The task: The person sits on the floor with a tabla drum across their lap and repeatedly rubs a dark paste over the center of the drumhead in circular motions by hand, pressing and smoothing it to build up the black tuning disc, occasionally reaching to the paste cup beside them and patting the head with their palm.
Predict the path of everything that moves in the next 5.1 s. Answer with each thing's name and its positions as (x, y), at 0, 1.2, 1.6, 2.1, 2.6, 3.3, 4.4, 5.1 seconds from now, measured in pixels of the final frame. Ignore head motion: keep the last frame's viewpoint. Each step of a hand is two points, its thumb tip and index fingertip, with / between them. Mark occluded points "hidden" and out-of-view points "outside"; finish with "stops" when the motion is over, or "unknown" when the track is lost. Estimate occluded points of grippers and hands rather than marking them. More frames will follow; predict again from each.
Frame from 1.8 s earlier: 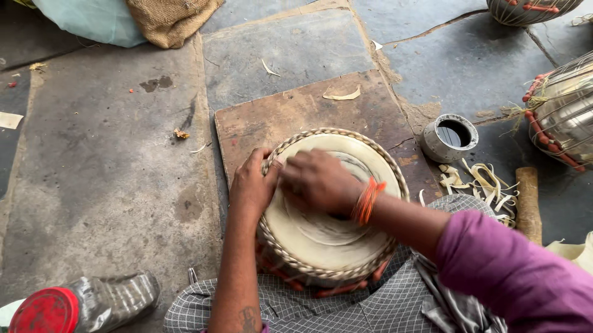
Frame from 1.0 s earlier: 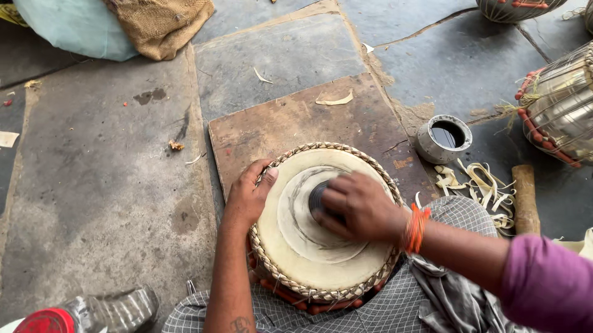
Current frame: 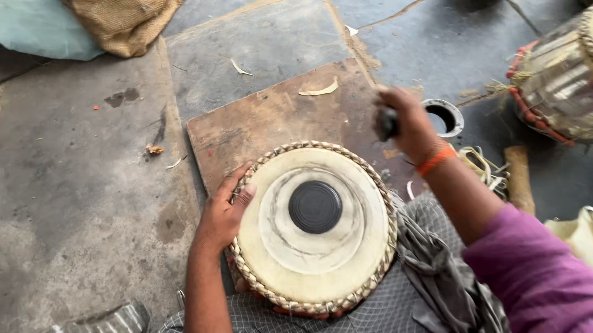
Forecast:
tabla drum with braided rim and black center: (313, 225) (300, 232) (304, 218) (290, 221) (294, 223) (305, 208) (314, 210) (317, 210)
smooth black polishing stone: (387, 123) hidden hidden (399, 172) stops
left hand: (254, 186)/(248, 166) (245, 192)/(242, 174) (304, 188)/(264, 151) (339, 225)/(309, 173) (238, 189)/(214, 190) (250, 177)/(217, 161) (270, 170)/(255, 155) (271, 172)/(254, 155)
right hand: (373, 76)/(367, 91) (390, 155)/(387, 138) (372, 154)/(358, 144) (342, 169)/(328, 158) (398, 140)/(415, 109) (387, 229)/(380, 168) (341, 201)/(324, 151) (363, 252)/(353, 190)

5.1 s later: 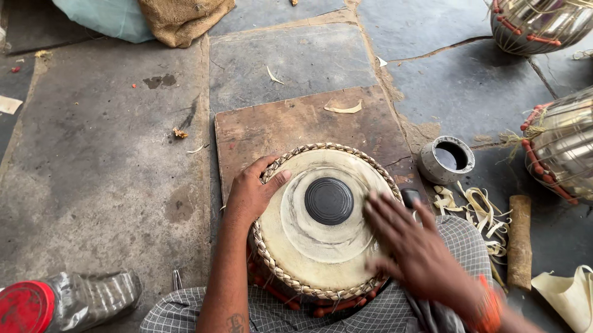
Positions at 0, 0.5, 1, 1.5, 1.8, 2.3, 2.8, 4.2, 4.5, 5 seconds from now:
tabla drum with braided rim and black center: (328, 218) (325, 223) (329, 226) (328, 224) (332, 226) (317, 229) (325, 234) (321, 219) (316, 222) (326, 230)
left hand: (292, 174)/(278, 156) (294, 175)/(280, 158) (297, 175)/(285, 156) (299, 174)/(288, 156) (296, 174)/(286, 158) (283, 173)/(268, 153) (293, 185)/(283, 165) (288, 173)/(270, 162) (290, 168)/(291, 153) (291, 172)/(290, 158)
right hand: (368, 264)/(367, 204) (376, 234)/(377, 182) (365, 216)/(358, 169) (360, 218)/(352, 171) (382, 319)/(379, 255) (389, 306)/(371, 255) (409, 168)/(436, 161) (362, 238)/(364, 191) (357, 286)/(347, 245) (360, 296)/(352, 245)

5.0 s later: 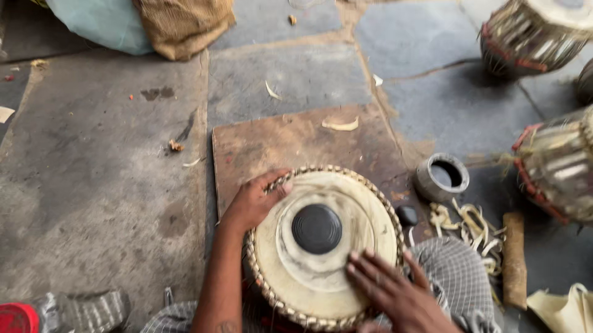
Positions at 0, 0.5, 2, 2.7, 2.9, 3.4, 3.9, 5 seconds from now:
tabla drum with braided rim and black center: (323, 245) (326, 245) (324, 244) (302, 241) (312, 245) (321, 246) (327, 236) (328, 239)
left hand: (289, 186)/(288, 172) (293, 189)/(290, 174) (291, 189)/(289, 172) (255, 190)/(238, 185) (275, 180)/(273, 163) (286, 185)/(286, 170) (291, 179)/(289, 163) (296, 179)/(291, 169)
right hand: (357, 314)/(349, 261) (367, 320)/(362, 258) (355, 307)/(352, 241) (421, 191)/(439, 173) (406, 186)/(427, 171) (418, 254)/(411, 199) (352, 254)/(345, 199) (384, 300)/(369, 238)

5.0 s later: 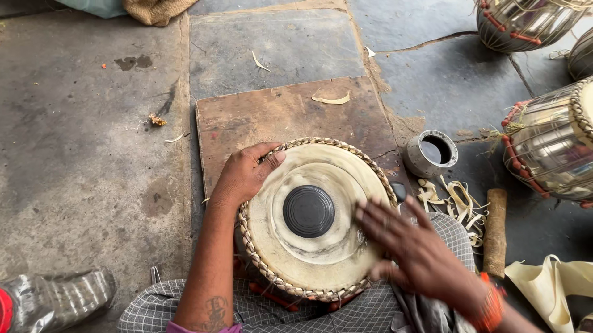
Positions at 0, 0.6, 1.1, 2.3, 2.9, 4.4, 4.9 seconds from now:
left hand: (285, 156)/(280, 146) (264, 153)/(258, 148) (273, 157)/(277, 146) (281, 150)/(276, 145) (280, 150)/(276, 144) (266, 155)/(265, 149) (258, 161)/(255, 155)
right hand: (374, 277)/(359, 216) (361, 280)/(359, 213) (401, 156)/(422, 139) (336, 218)/(315, 164) (354, 235)/(342, 181) (360, 327)/(348, 252) (374, 309)/(364, 257)

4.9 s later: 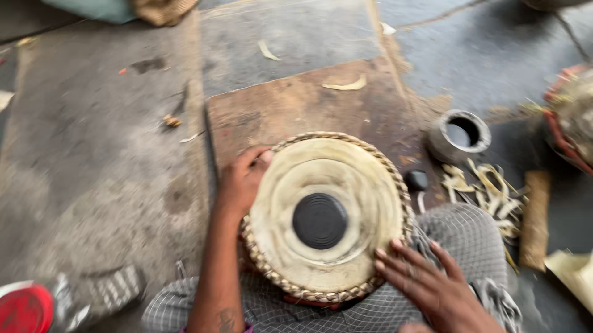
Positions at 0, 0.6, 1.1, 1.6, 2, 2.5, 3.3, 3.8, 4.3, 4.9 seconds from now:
left hand: (268, 157)/(266, 151) (287, 171)/(284, 141) (288, 164)/(284, 138) (294, 163)/(290, 137) (296, 165)/(290, 138) (296, 168)/(290, 141) (290, 153)/(281, 126) (290, 159)/(282, 138) (294, 160)/(285, 138) (294, 159)/(281, 141)
right hand: (392, 308)/(381, 254) (425, 143)/(448, 135) (385, 269)/(377, 201) (367, 236)/(353, 176) (384, 254)/(367, 191) (379, 266)/(367, 201) (377, 308)/(372, 239) (384, 286)/(380, 227) (338, 224)/(315, 171) (372, 282)/(370, 211)

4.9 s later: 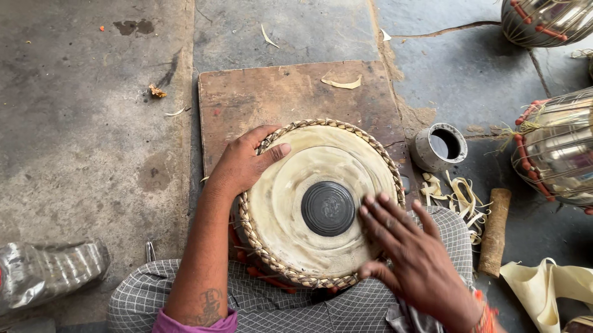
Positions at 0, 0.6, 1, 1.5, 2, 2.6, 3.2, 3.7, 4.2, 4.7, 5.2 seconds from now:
tabla drum with braided rim and black center: (321, 202) (314, 204) (316, 207) (317, 208) (316, 202) (303, 208) (307, 216) (310, 203) (317, 206) (316, 199) (313, 200)
left hand: (290, 147)/(277, 127) (284, 143)/(266, 113) (288, 150)/(282, 127) (290, 149)/(280, 128) (283, 147)/(273, 125) (267, 154)/(245, 137) (268, 150)/(269, 134) (275, 142)/(276, 126) (276, 136)/(281, 124) (272, 133)/(275, 121) (265, 142)/(257, 127)
right hand: (360, 275)/(363, 207) (366, 282)/(369, 221) (345, 213)/(331, 157) (366, 291)/(372, 219) (359, 281)/(371, 214) (427, 146)/(439, 132) (427, 175)/(434, 145) (362, 220)/(351, 163) (370, 281)/(372, 212) (366, 239)/(369, 184) (367, 240)/(373, 189)

